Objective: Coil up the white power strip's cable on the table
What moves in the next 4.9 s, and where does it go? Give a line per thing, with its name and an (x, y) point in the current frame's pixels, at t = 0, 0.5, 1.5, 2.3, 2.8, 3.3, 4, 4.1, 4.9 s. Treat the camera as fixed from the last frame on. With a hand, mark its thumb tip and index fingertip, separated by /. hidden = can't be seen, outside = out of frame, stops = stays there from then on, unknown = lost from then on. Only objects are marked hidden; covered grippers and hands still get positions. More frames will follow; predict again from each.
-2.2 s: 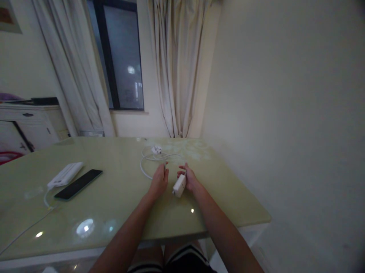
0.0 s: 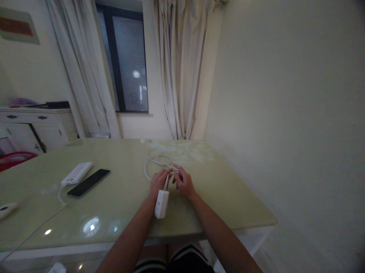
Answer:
white power strip with cable: (162, 204) (164, 206) (169, 167) (170, 168) (169, 170) (165, 172) (157, 174) (156, 176) (155, 178)
left hand: (169, 175)/(172, 170) (170, 176)/(170, 171) (161, 170)/(159, 177) (163, 172)/(166, 161) (168, 175)/(175, 170) (171, 176)/(175, 173) (169, 177)/(171, 172) (168, 177)/(171, 174) (171, 178)/(172, 180)
right hand: (174, 173)/(172, 166) (169, 183)/(167, 168) (175, 171)/(177, 179) (171, 176)/(172, 183) (171, 176)/(174, 189) (171, 176)/(175, 189) (171, 176)/(174, 186) stops

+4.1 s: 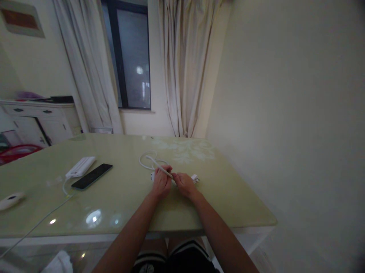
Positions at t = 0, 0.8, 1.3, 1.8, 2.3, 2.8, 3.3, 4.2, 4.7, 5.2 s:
white power strip with cable: (158, 172) (157, 175) (152, 179) (135, 182) (139, 177) (173, 188) (175, 194) (178, 192) (178, 189) (178, 185)
left hand: (170, 174)/(172, 171) (172, 175)/(173, 177) (159, 183)/(160, 187) (128, 189)/(127, 192) (143, 157)/(146, 158) (177, 167)/(180, 169) (177, 172)/(175, 176) (172, 171)/(176, 172) (166, 177)/(171, 178) (161, 171)/(160, 162)
right hand: (172, 173)/(175, 183) (171, 175)/(177, 182) (172, 185)/(181, 178) (216, 161)/(224, 161) (220, 133)/(221, 145) (203, 151)/(198, 161) (198, 157)/(188, 163) (183, 160)/(179, 166) (187, 160)/(178, 167) (184, 161)/(182, 169)

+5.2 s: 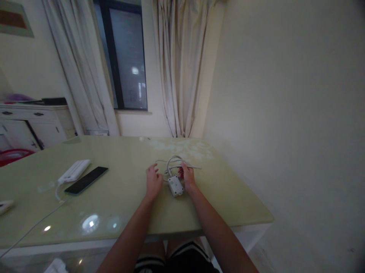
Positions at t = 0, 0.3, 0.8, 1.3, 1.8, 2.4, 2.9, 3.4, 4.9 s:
white power strip with cable: (176, 186) (178, 184) (179, 190) (180, 191) (180, 192) (181, 192) (183, 186) (181, 188) (177, 190)
left hand: (159, 172)/(157, 163) (156, 166)/(155, 162) (163, 168)/(160, 161) (167, 171)/(160, 160) (168, 173)/(160, 160) (163, 172)/(161, 165) (150, 170)/(150, 172) (162, 160)/(166, 167) (168, 169)/(168, 172)
right hand: (182, 161)/(179, 170) (181, 161)/(178, 165) (184, 162)/(177, 167) (180, 162)/(174, 169) (171, 167)/(172, 174) (167, 177)/(172, 183) (174, 169)/(177, 176) (173, 171)/(173, 177) (170, 171)/(169, 176)

